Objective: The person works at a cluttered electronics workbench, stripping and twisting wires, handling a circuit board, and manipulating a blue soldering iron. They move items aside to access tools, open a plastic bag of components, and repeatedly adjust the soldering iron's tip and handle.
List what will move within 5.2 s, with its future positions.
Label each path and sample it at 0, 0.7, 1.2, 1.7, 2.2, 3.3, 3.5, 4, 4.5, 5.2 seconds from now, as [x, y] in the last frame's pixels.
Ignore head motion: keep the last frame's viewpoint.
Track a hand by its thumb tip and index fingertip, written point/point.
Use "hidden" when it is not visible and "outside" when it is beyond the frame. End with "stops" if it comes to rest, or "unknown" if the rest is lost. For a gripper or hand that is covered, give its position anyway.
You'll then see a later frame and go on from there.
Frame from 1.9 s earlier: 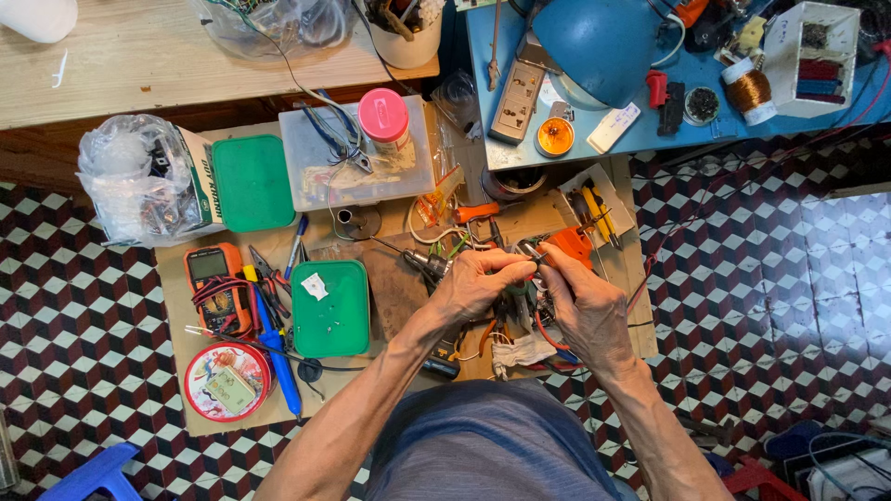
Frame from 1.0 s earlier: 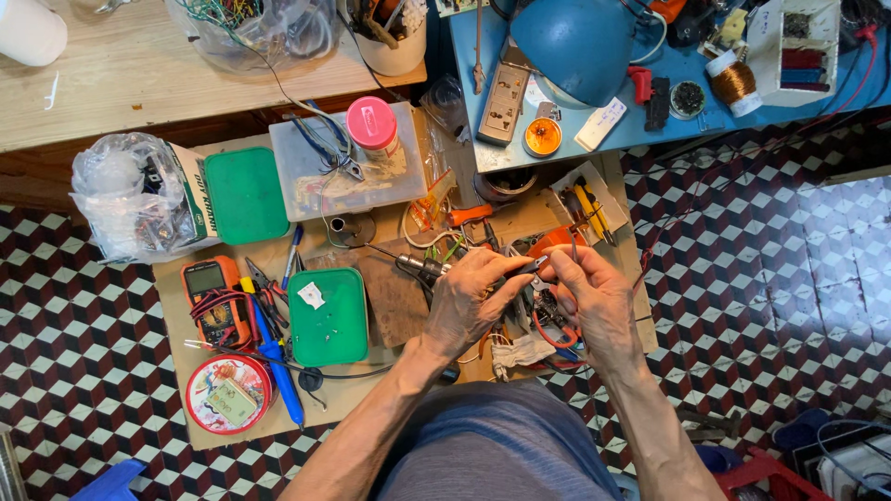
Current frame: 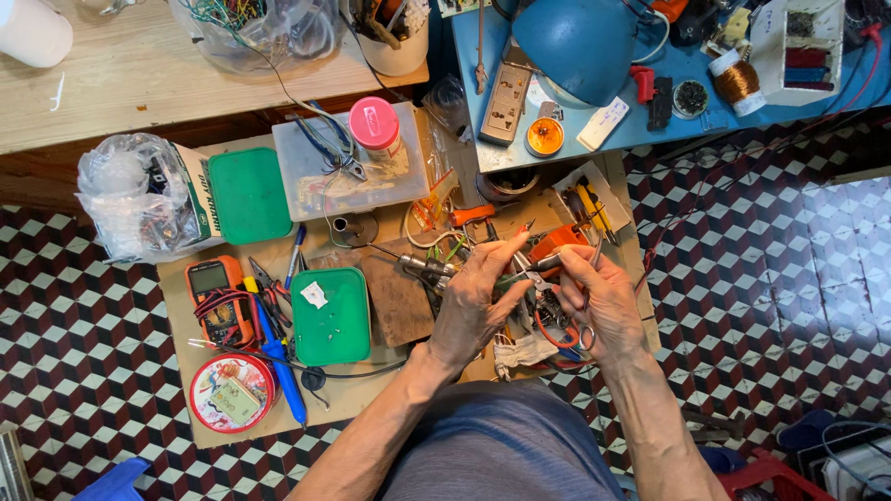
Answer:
black cable with red and black alligator clips: [529, 269] [521, 269] [497, 264] [473, 250] [495, 250] [506, 254] [505, 256] [496, 242] [507, 246] [511, 252]
slim metal tweezers: [593, 267] [574, 269] [565, 260] [544, 252] [548, 250] [563, 245] [558, 249] [556, 263] [536, 251] [534, 258]
left hand: [529, 286]/[522, 234] [518, 278]/[515, 266] [487, 264]/[484, 261] [450, 243]/[447, 231] [491, 261]/[499, 230] [505, 262]/[506, 253] [508, 265]/[506, 252] [492, 251]/[494, 240] [499, 257]/[508, 247] [503, 263]/[510, 254]
right hand: [572, 254]/[558, 255] [536, 268]/[530, 264] [540, 262]/[529, 254] [525, 242]/[511, 246] [522, 243]/[499, 250] [528, 244]/[518, 246] [526, 248]/[516, 250] [567, 230]/[528, 243] [532, 260]/[521, 243] [530, 268]/[517, 251]

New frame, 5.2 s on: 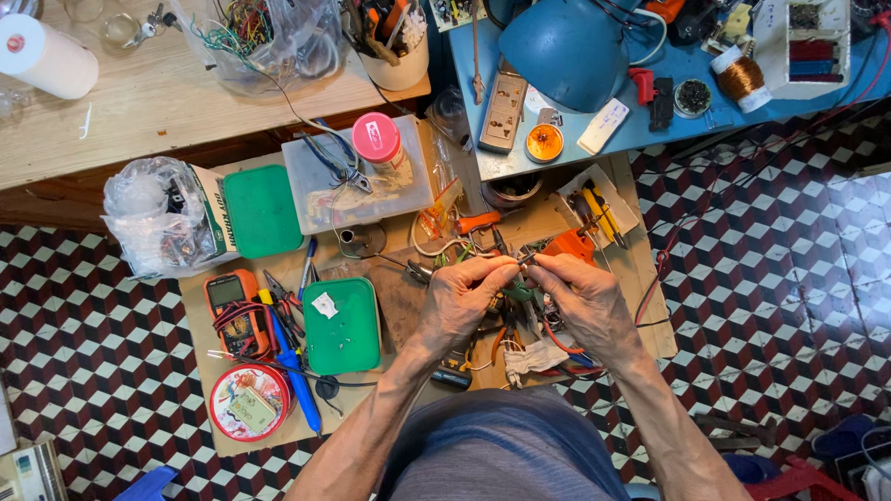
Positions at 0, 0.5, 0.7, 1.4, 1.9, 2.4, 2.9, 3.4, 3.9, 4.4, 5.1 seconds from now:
slim metal tweezers: [540, 267] [543, 269] [544, 269] [543, 270] [543, 274] [555, 289] [567, 285] [563, 284] [567, 285] [555, 289] [555, 291]
left hand: [508, 273]/[517, 263] [519, 282]/[520, 253] [516, 279]/[523, 258] [514, 280]/[516, 262] [517, 281]/[507, 234] [518, 287]/[512, 240] [520, 281]/[508, 241] [514, 272]/[521, 265] [509, 256]/[520, 266] [516, 272]/[517, 258] [512, 279]/[513, 264]
right hand: [536, 277]/[523, 260] [544, 275]/[532, 258] [551, 272]/[540, 255] [546, 274]/[535, 258] [548, 275]/[538, 256] [556, 263]/[540, 254] [576, 245]/[563, 245] [565, 243]/[554, 248] [568, 240]/[556, 245] [555, 248]/[542, 253] [549, 250]/[536, 255]

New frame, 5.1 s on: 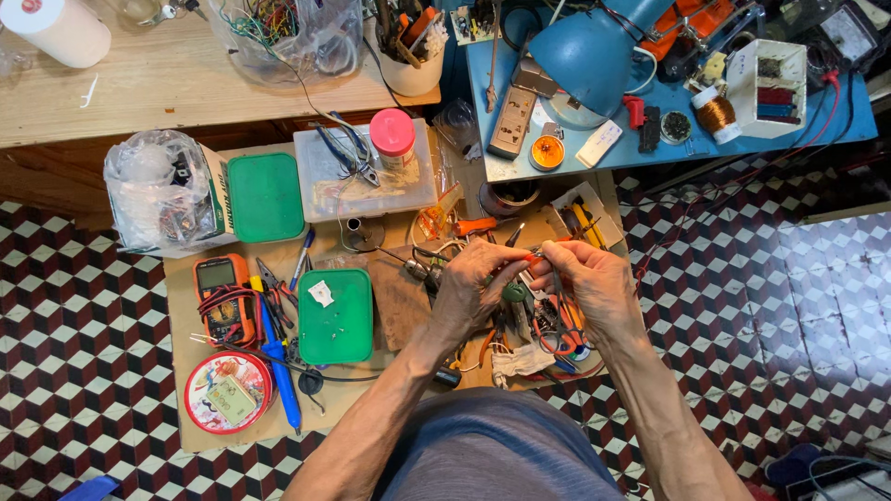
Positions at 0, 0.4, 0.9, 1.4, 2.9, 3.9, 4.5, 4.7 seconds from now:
slim metal tweezers: [557, 285] [552, 286] [553, 278] [551, 262] [549, 259] [541, 265] stops
left hand: [522, 268]/[523, 254] [522, 269]/[525, 255] [523, 262]/[522, 249] [532, 265]/[535, 260] [522, 263]/[524, 249] [523, 270]/[516, 233] [516, 264]/[524, 263] [517, 267]/[522, 260]
right hand: [555, 246]/[540, 252] [551, 250]/[538, 255] [563, 249]/[545, 252] [560, 251]/[544, 252] [555, 277]/[555, 262] [549, 280]/[546, 262] stops

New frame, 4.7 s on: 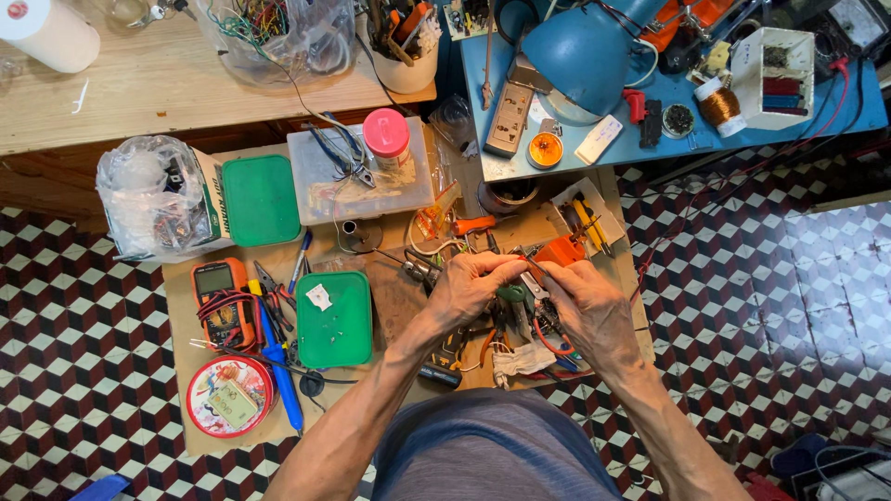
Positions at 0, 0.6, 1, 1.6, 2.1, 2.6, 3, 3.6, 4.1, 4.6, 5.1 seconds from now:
black cable with red and black alligator clips: [525, 260] [499, 253] [536, 275] [421, 235] [423, 236] [441, 251] [427, 266] [409, 245] [293, 194] [397, 241] [568, 207]
slim metal tweezers: [539, 270] [563, 279] [573, 251] [545, 280] hidden hidden hidden hidden hidden hidden hidden
left hand: [518, 268]/[522, 261] [497, 251]/[505, 253] [537, 287]/[535, 267] [398, 213]/[423, 208] [392, 227]/[405, 200] [438, 232]/[457, 229] [409, 214]/[414, 213] [365, 177]/[376, 180] outside [55, 156]/[71, 148] [287, 225]/[284, 198]
right hand: [546, 284]/[538, 263] [568, 291]/[562, 281] [559, 262]/[548, 266] [549, 287]/[547, 283] [454, 272]/[433, 275] [459, 265]/[429, 269] [435, 299]/[417, 295] [425, 296]/[407, 286] [500, 288]/[486, 283] [624, 335]/[611, 333] [686, 307]/[658, 308]

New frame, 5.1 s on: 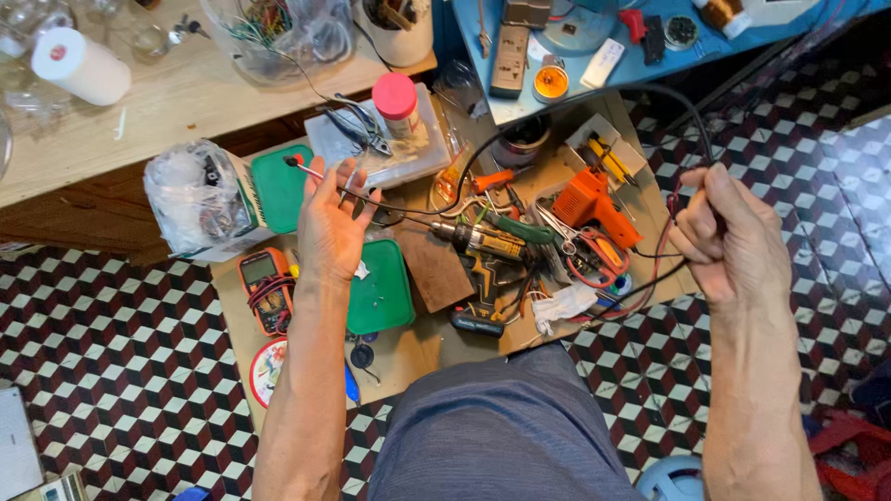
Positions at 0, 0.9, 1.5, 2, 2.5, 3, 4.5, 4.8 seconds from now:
black cable with red and black alligator clips: [585, 100] [541, 146] [536, 295] [451, 240] [436, 246] [441, 234] stops
left hand: [327, 175]/[320, 158] [512, 249]/[517, 247] [467, 236]/[500, 248] [384, 267]/[414, 281] [387, 343]/[389, 335] outside [150, 395]/[174, 385] [158, 383]/[182, 375]
right hand: [718, 170]/[691, 181] [622, 169]/[598, 186] [532, 321]/[526, 319] [512, 279]/[505, 266] [467, 273]/[455, 258] [382, 373]/[380, 358] [310, 371]/[317, 371] [335, 391]/[342, 386]

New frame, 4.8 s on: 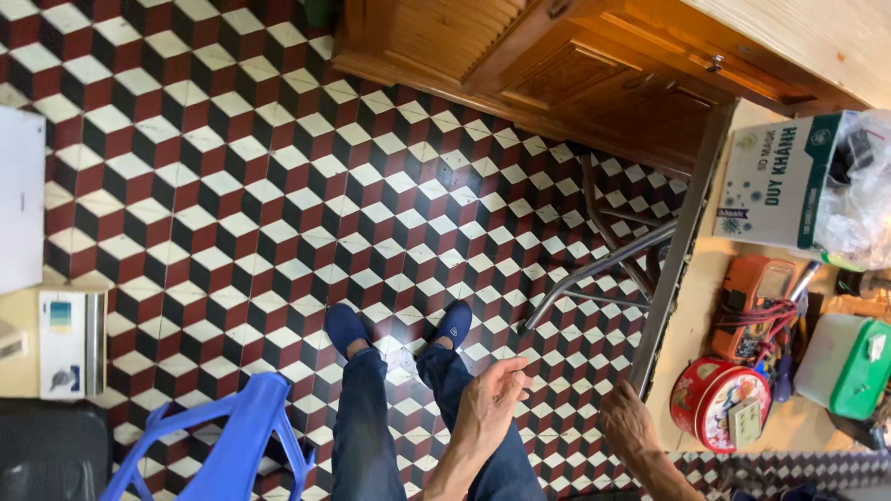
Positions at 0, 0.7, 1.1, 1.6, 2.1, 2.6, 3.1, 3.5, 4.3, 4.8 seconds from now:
left hand: [520, 370]/[525, 361] [626, 279]/[613, 278] [776, 163]/[761, 120] [828, 72]/[797, 32] outside [868, 57]/[863, 64] outside outside outside outside
right hand: [612, 417]/[615, 413] [591, 354]/[605, 337] [837, 244]/outside [736, 188]/[742, 179] [782, 137]/[793, 150] [873, 8]/[864, 23] outside [830, 141]/[869, 117] [774, 33]/[761, 49] [797, 140]/[774, 151]

